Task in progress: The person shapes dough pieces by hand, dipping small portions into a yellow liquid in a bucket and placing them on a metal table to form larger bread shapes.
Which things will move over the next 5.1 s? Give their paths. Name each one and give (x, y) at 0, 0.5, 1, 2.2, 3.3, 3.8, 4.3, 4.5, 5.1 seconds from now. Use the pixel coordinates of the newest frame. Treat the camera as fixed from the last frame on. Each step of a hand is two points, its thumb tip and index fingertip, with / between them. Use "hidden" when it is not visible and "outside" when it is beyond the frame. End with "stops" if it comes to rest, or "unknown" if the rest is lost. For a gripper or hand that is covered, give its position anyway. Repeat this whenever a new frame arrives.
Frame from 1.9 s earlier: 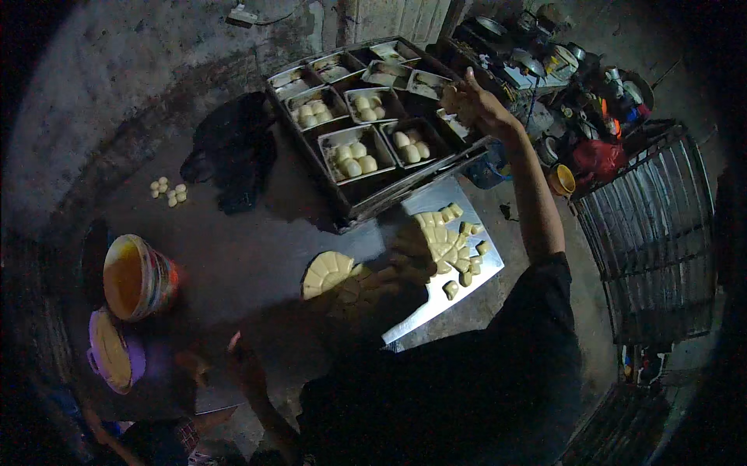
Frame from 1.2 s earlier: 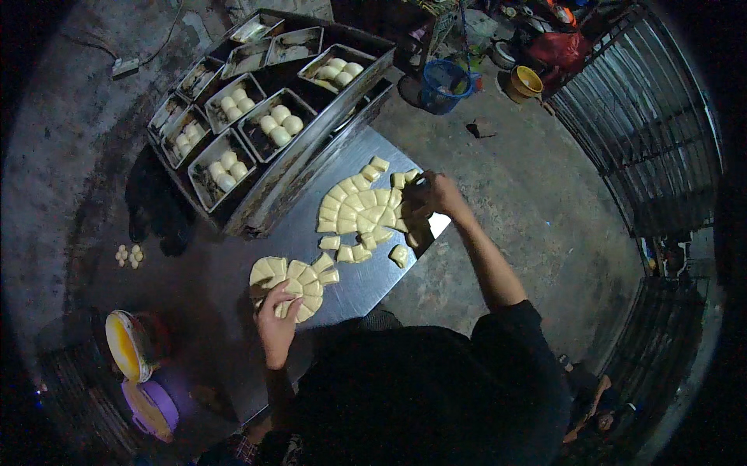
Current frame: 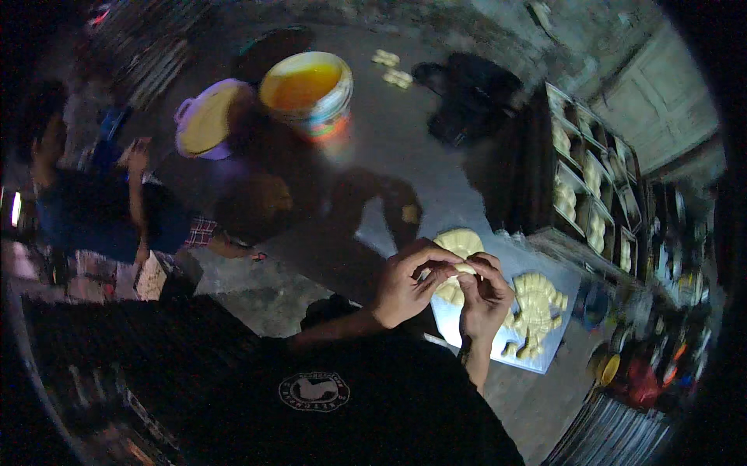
dough piece with tan filling: (460, 269) (232, 202) (235, 142) (354, 198) (334, 233) (299, 191) (347, 226) stops
dough piece with yellow filling: hidden hidden hidden hidden hidden hidden (408, 210) (414, 210) (375, 214)
left hand: (452, 273)/(455, 258) (225, 215)/(235, 176) (240, 201)/(253, 192) (310, 190)/(341, 179) (338, 238)/(345, 214) (293, 183)/(311, 184) (315, 206)/(314, 194) (319, 208)/(323, 200) (351, 221)/(354, 199)
right hand: (459, 275)/(467, 264) (249, 199)/(259, 156) (232, 147)/(237, 140) (386, 198)/(377, 181) (358, 239)/(351, 223) (286, 203)/(295, 162) (369, 226)/(374, 221) (410, 211)/(416, 205) (374, 219)/(380, 201)

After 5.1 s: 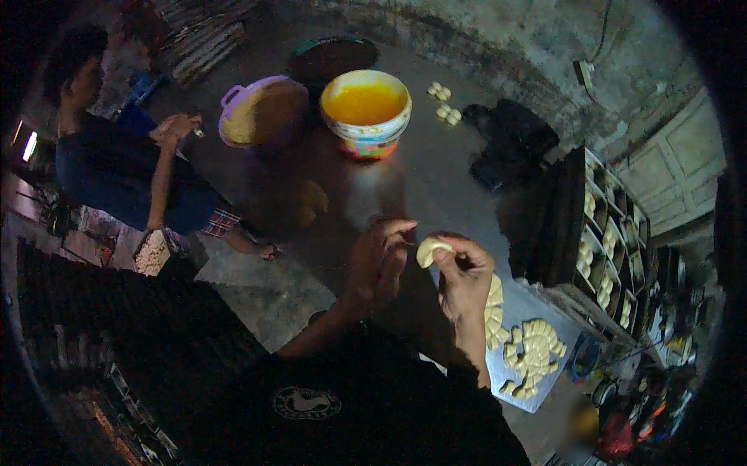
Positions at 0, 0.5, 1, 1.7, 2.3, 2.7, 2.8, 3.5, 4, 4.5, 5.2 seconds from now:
dough piece with yellow filling: (432, 249) (297, 169) (347, 113) (330, 141) (462, 264) (446, 315) (439, 319) (359, 200) (393, 240) (387, 240) (387, 240)
dough piece with chocolate filling: hidden hidden hidden hidden hidden hidden hidden hidden hidden (470, 284) (450, 265)
left hand: (413, 253)/(417, 232) (322, 183)/(325, 158) (320, 168)/(323, 160) (308, 152)/(335, 144) (447, 285)/(458, 248) (445, 287)/(456, 285) (441, 287)/(451, 281) (356, 194)/(378, 198) (375, 204)/(386, 212) (378, 237)/(378, 232) (433, 302)/(447, 264)
right hand: (426, 253)/(434, 236) (314, 168)/(335, 132) (348, 117)/(354, 112) (341, 134)/(352, 118) (460, 290)/(470, 272) (456, 335)/(457, 320) (448, 330)/(450, 318) (345, 223)/(362, 181) (392, 244)/(401, 237) (460, 293)/(462, 284) (446, 271)/(459, 245)

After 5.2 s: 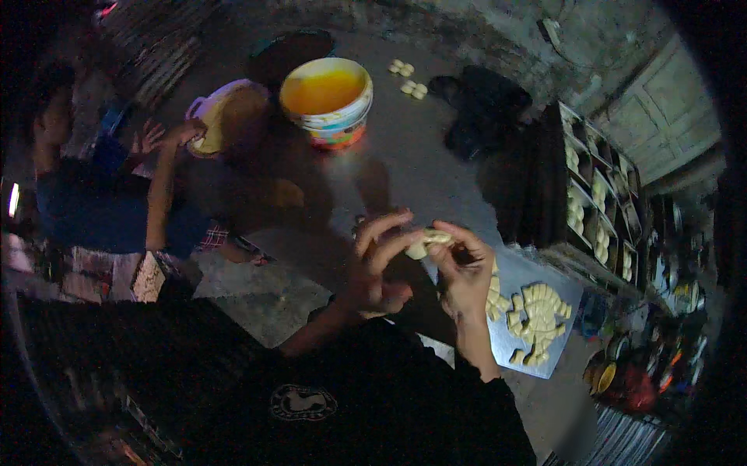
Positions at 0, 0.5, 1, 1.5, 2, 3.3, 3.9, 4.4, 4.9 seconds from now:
dough piece with chocolate filling: (426, 241) (249, 150) (279, 70) (239, 119) (325, 197) (320, 224) (373, 239) (379, 241) (379, 241)
dough piece with yellow filling: hidden hidden hidden hidden hidden hidden hidden (438, 238) (384, 236)
left hand: (412, 282)/(421, 241) (263, 169)/(268, 149) (235, 148)/(247, 143) (226, 130)/(251, 121) (326, 225)/(332, 180) (321, 224)/(327, 230) (367, 225)/(379, 217) (364, 230)/(372, 221) (373, 249)/(374, 222)
right hand: (424, 248)/(433, 218) (254, 139)/(259, 113) (279, 73)/(279, 68) (251, 108)/(253, 98) (343, 226)/(336, 198) (311, 236)/(328, 214) (381, 248)/(384, 235) (439, 243)/(440, 234) (384, 241)/(392, 217)

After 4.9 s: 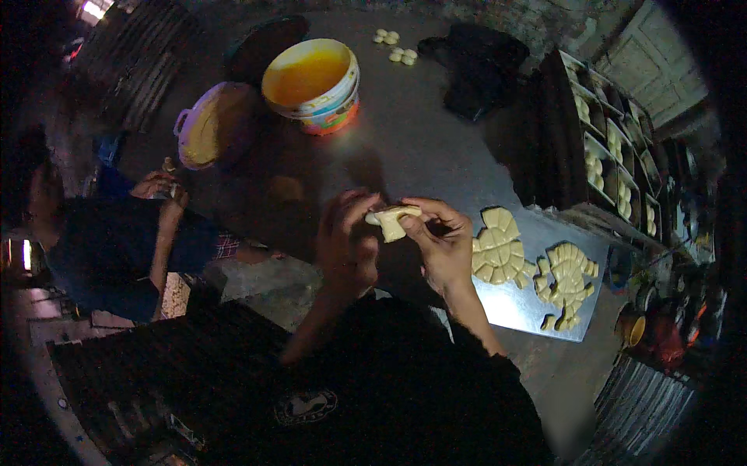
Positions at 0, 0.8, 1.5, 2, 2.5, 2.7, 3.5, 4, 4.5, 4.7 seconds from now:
dough piece with tan filling: (375, 219) (375, 219) (375, 219) (375, 219) (375, 219) (375, 219) (379, 222) (382, 223) (460, 191) (606, 158)
dough piece with yellow filling: (379, 206) (379, 206) (379, 206) (379, 206) (379, 206) (379, 206) (379, 206) (387, 210) (472, 182) (614, 153)
dough piece with chocolate filling: (392, 221) (392, 221) (392, 221) (392, 221) (392, 221) (392, 221) hidden hidden (468, 212) (603, 182)
dough piece with yellow filling: (393, 220) (304, 92) (290, 146) (391, 218) (456, 316) (456, 305) (394, 220) (433, 213) (481, 205) (612, 174)
left hand: (383, 238)/(381, 208) (289, 156)/(289, 147) (260, 148)/(287, 135) (377, 240)/(378, 204) (449, 290)/(454, 277) (441, 298)/(456, 289) (363, 227)/(369, 219) (334, 229)/(339, 229) (339, 195)/(345, 194) (353, 206)/(357, 204)
right hand: (395, 225)/(400, 198) (286, 78)/(297, 72) (289, 131)/(297, 110) (397, 244)/(397, 224) (472, 328)/(469, 323) (471, 320)/(473, 316) (401, 236)/(408, 223) (386, 233)/(387, 206) (499, 168)/(456, 172) (643, 160)/(615, 146)

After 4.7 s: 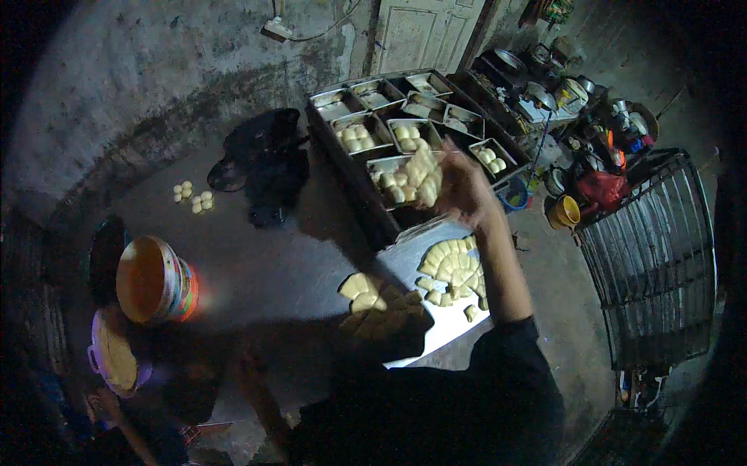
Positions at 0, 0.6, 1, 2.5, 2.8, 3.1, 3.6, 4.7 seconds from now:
dough piece with tan filling: (414, 175) (480, 132) (480, 132) hidden hidden hidden hidden hidden
dough piece with yellow filling: (423, 160) (482, 125) (482, 125) hidden hidden hidden hidden hidden
dough piece with chocolate filling: (426, 196) (486, 137) (486, 137) hidden hidden hidden hidden hidden
dough piece with yellow filling: (433, 179) (489, 130) (489, 130) hidden hidden hidden hidden hidden
dough piece with yellow filling: hidden hidden (441, 301) (146, 334) (153, 276) (146, 291) (158, 349) (288, 410)
left hand: (250, 349)/(253, 343) (291, 353)/(288, 344) (368, 327)/(367, 319) (150, 334)/(146, 314) (162, 336)/(159, 322) (161, 340)/(163, 327) (143, 358)/(156, 335) (291, 425)/(282, 404)
right hand: (454, 142)/(421, 151) (505, 145)/(503, 141) (443, 311)/(449, 292) (137, 329)/(130, 304) (149, 271)/(149, 262) (137, 263)/(142, 264) (156, 345)/(152, 328) (288, 425)/(279, 407)

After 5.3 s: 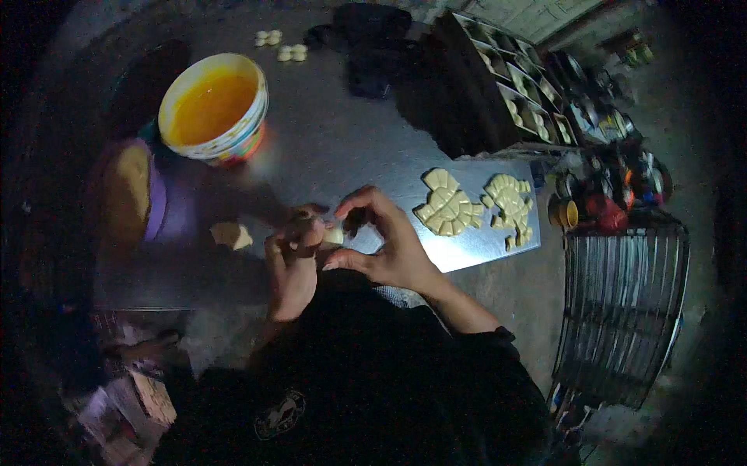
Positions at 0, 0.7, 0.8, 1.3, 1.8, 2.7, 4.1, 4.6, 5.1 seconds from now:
dough piece with tan filling: hidden (434, 177) (428, 172) (275, 218) (210, 233) (132, 255) (437, 228) (301, 185) (339, 226)
left hand: (322, 224)/(331, 222) (331, 215)/(329, 204) (341, 217)/(338, 207) (274, 250)/(257, 234) (233, 274)/(210, 278) (157, 286)/(155, 275) (421, 240)/(427, 219) (292, 193)/(299, 192) (304, 214)/(310, 210)
right hand: (334, 265)/(340, 219) (421, 187)/(422, 174) (412, 180)/(412, 166) (284, 220)/(271, 204) (223, 301)/(182, 254) (124, 241)/(117, 235) (443, 238)/(450, 214) (297, 214)/(292, 166) (347, 239)/(338, 223)

